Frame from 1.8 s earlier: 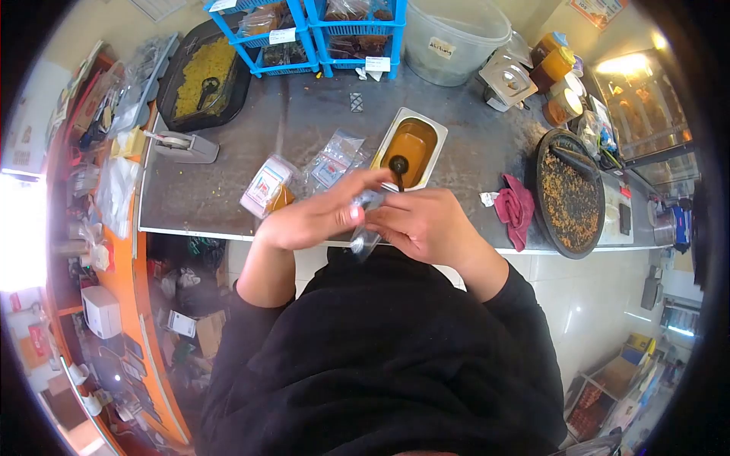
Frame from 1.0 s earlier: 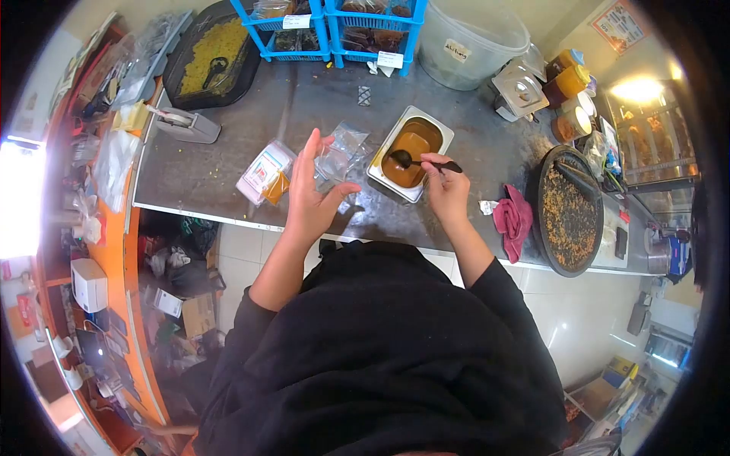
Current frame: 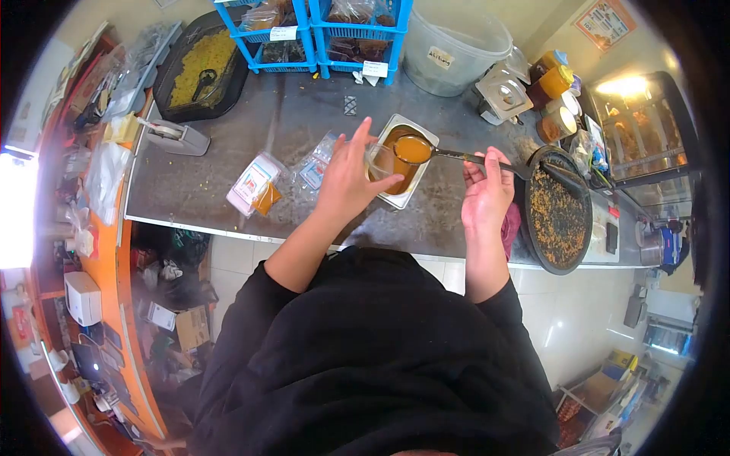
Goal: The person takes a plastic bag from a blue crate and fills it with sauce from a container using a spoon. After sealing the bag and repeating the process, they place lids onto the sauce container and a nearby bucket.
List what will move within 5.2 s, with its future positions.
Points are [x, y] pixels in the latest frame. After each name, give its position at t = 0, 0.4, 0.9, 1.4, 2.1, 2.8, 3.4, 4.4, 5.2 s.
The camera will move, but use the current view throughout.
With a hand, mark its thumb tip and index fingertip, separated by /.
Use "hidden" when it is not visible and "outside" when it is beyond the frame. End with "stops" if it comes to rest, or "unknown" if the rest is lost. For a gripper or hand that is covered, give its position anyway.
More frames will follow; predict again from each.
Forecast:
clear zip bag for sauce: [380, 163] [396, 157] [395, 160] [383, 162] [342, 172] [261, 219] [254, 200] hidden hidden
black long-handled spoon: [456, 156] [465, 161] [442, 164] [414, 180] [394, 181] [374, 183] stops
left hand: [397, 179]/[365, 117] [412, 172]/[378, 109] [413, 171]/[376, 109] [403, 168]/[367, 107] [330, 156]/[336, 150] [252, 216]/[254, 215] [249, 202]/[243, 189] outside outside
right hand: [492, 155]/[490, 150] [491, 168]/[495, 165] [480, 175]/[483, 176] [423, 185]/[412, 182] [355, 158]/[356, 152] [271, 208]/[270, 209] [261, 189]/[258, 188] [306, 198]/[306, 192] [305, 190]/[305, 187]

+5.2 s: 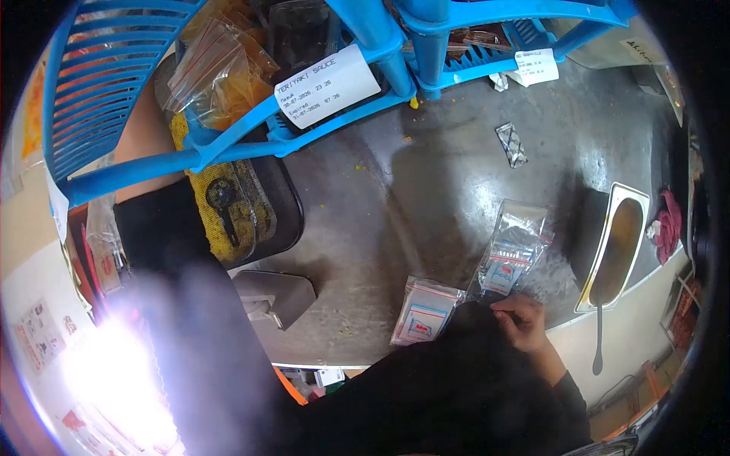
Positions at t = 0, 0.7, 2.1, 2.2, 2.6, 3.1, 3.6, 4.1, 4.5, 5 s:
steel pan of orange sauce: [614, 247] [614, 247] [614, 247] [614, 247] [614, 247] [671, 201] hidden hidden hidden hidden
steel pan lid: hidden hidden [604, 23] [604, 23] [604, 23] [604, 23] [613, 31] [628, 64] [630, 128] [630, 168]
steel pan of dark sauce: [646, 72] [646, 72] [646, 72] [646, 72] [646, 72] [646, 72] [648, 66] [653, 104] [645, 169] [635, 207]
left hand: [175, 30]/[176, 34] [177, 44]/[177, 47] [602, 274]/[606, 266] [613, 261]/[616, 255] [644, 241]/[641, 236] [673, 207]/[664, 187] [654, 70]/[646, 63] [656, 141]/[648, 132] [637, 222]/[633, 212] [618, 263]/[616, 253]

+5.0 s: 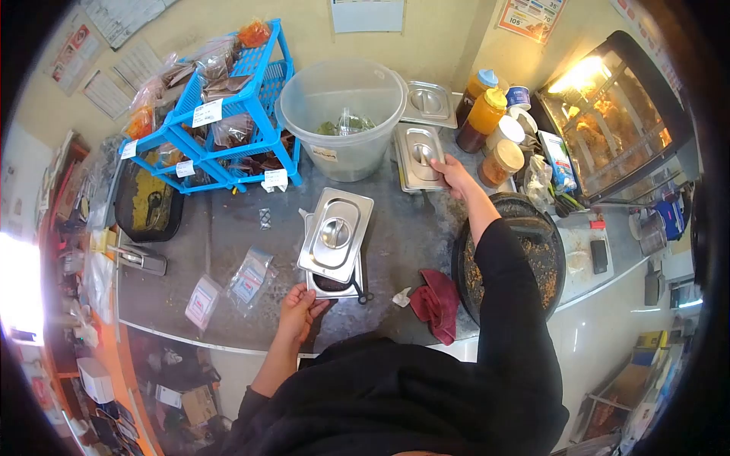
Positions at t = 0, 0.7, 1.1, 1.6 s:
right hand: [430, 159]/[429, 159] [394, 88]/[391, 82] [384, 102]/[382, 97] [384, 26]/[386, 23]

